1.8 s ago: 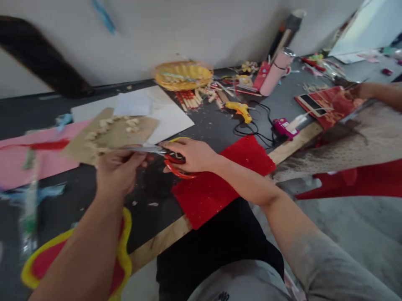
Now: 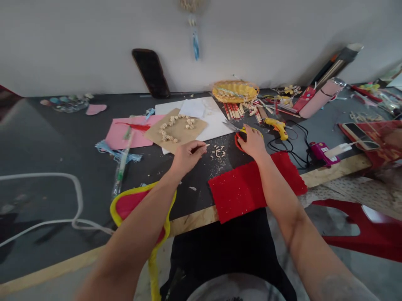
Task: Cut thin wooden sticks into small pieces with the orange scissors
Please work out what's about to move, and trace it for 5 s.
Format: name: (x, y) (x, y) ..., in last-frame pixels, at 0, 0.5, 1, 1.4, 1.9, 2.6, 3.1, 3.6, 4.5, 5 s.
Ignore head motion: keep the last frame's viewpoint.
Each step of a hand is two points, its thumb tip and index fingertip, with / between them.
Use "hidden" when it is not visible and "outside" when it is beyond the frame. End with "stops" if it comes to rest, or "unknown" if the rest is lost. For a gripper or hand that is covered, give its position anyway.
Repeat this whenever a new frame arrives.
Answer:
orange and yellow handled scissors: (239, 133) (244, 136) (244, 136) (244, 136) (244, 136) (244, 136) (240, 137) (244, 142) (254, 155) (229, 168)
thin wooden stick: (205, 145) (215, 142) (200, 155) (207, 159) (208, 159) (215, 158) (201, 158) (197, 159) (194, 164) (202, 154)
left hand: (206, 148)/(207, 148) (212, 146)/(216, 146) (199, 160)/(203, 154) (202, 167)/(209, 160) (206, 167)/(211, 162) (212, 161)/(214, 163) (200, 160)/(202, 160) (197, 162)/(199, 162) (194, 166)/(195, 165) (206, 155)/(205, 155)
right hand: (240, 139)/(243, 127) (217, 143)/(220, 151) (232, 154)/(231, 156) (232, 155)/(229, 155) (229, 155)/(226, 155) (230, 157)/(223, 150) (242, 140)/(245, 133) unknown

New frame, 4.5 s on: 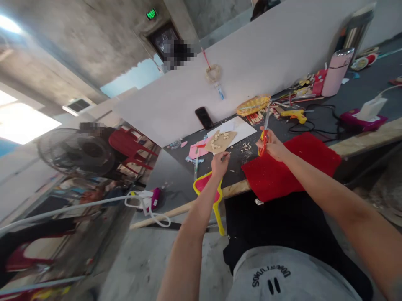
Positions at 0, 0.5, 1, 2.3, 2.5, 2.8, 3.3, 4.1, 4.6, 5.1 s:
orange and yellow handled scissors: (264, 135) (249, 150) (245, 152) (242, 147) (241, 144) (243, 145) (243, 148) (260, 133) stops
thin wooden stick: (229, 154) (230, 145) (233, 147) (229, 143) (227, 141) (230, 144) (232, 146) (236, 144) (239, 146) (236, 145)
left hand: (228, 155)/(229, 155) (232, 144)/(233, 145) (235, 147)/(236, 149) (232, 143)/(234, 145) (232, 141)/(234, 143) (234, 144)/(235, 145) (234, 145)/(236, 147) (236, 145)/(239, 148) (238, 148)/(241, 149) (240, 151)/(244, 144)
right hand: (256, 143)/(258, 129) (249, 159)/(248, 147) (244, 161)/(244, 149) (238, 151)/(239, 144) (237, 150)/(238, 141) (240, 153)/(238, 141) (240, 155)/(239, 146) (259, 136)/(259, 125) (246, 131)/(247, 127) (215, 160)/(216, 161)

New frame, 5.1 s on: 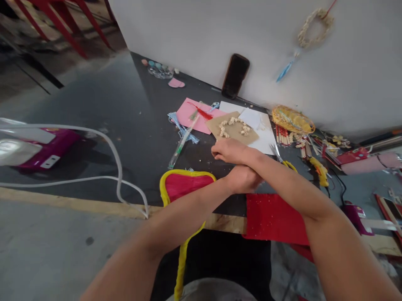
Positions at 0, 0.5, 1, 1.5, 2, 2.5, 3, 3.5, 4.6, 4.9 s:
thin wooden stick: (261, 166) (257, 160) (258, 164) (262, 171) (259, 166) (260, 167) (261, 167) (261, 166) (271, 169) (272, 168)
left hand: (262, 178)/(269, 173) (253, 162)/(258, 162) (256, 164)/(255, 165) (261, 170)/(259, 172) (255, 168)/(257, 168) (258, 169)/(259, 168) (259, 167)/(259, 168) (258, 167)/(259, 169) (273, 169)/(267, 167) (274, 171)/(271, 168)
right hand: (216, 158)/(215, 159) (263, 158)/(261, 159) (282, 164)/(277, 162) (265, 172)/(261, 172) (270, 172)/(261, 169) (269, 170)/(266, 166) (261, 175)/(261, 171) (268, 170)/(266, 166) (273, 174)/(272, 171) (274, 172)/(272, 171)

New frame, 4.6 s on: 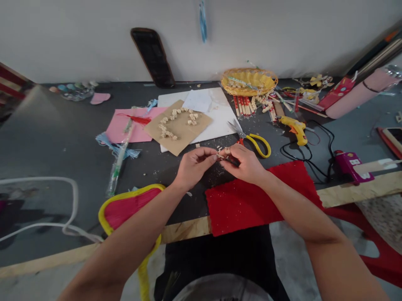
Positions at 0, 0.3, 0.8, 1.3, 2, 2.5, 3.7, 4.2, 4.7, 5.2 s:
thin wooden stick: (220, 156) (220, 155) (222, 157) (220, 156) (222, 159) (221, 158) (222, 159) (222, 158) (222, 159) (205, 146)
left hand: (220, 157)/(218, 155) (221, 158)/(219, 155) (223, 160)/(222, 158) (219, 157)/(218, 157) (221, 160)/(222, 159) (222, 161)/(221, 162) (224, 165)/(224, 163) (224, 162)/(223, 166) (223, 163)/(221, 168) (207, 149)/(208, 153)
right hand: (223, 161)/(220, 159) (224, 158)/(222, 158) (224, 161)/(224, 160) (224, 159)/(222, 158) (224, 162)/(226, 165) (223, 162)/(224, 163) (224, 157)/(225, 161) (224, 156)/(225, 162) (231, 152)/(230, 155) (245, 153)/(251, 138)

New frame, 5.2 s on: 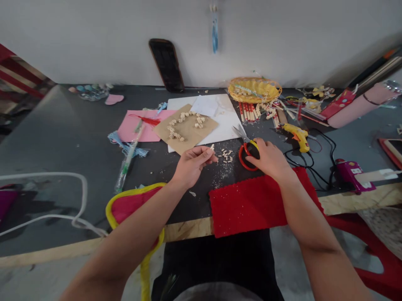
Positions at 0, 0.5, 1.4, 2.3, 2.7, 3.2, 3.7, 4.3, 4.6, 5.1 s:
orange and yellow handled scissors: (247, 145) (255, 130) (225, 162) (225, 163) (226, 161) (226, 161) (225, 161) stops
thin wooden stick: (212, 148) (204, 146) (205, 151) (206, 151) (209, 148) (207, 149) (205, 150) stops
left hand: (214, 151)/(214, 155) (207, 147)/(207, 152) (207, 154)/(205, 151) (210, 156)/(210, 157) (211, 151)/(212, 155) (210, 152)/(210, 150) (210, 153)/(209, 150) (210, 153)/(209, 152) (210, 154)/(210, 152) (210, 153)/(211, 155)
right hand: (248, 157)/(254, 143) (254, 140)/(262, 125) (228, 189)/(222, 150) (226, 180)/(221, 152) (225, 177)/(222, 151) (226, 176)/(222, 152) (225, 175)/(222, 149) (222, 177)/(220, 150) stops

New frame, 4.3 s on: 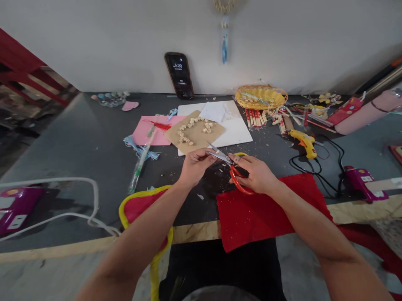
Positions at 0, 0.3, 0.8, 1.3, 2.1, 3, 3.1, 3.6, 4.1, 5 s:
orange and yellow handled scissors: (232, 166) (232, 165) (231, 164) (232, 164) (231, 162) (243, 148) (234, 150) (234, 150) (234, 150) (245, 150)
thin wooden stick: (212, 155) (212, 156) (213, 155) (213, 156) (213, 155) (220, 157) (218, 157) (215, 153) stops
right hand: (230, 181)/(228, 155) (231, 180)/(228, 154) (230, 181)/(228, 155) (230, 183)/(228, 155) (230, 176)/(228, 154) (250, 157)/(252, 144) (239, 138)/(237, 127) (195, 102)/(185, 97) (202, 97)/(199, 97) (249, 152)/(252, 142)

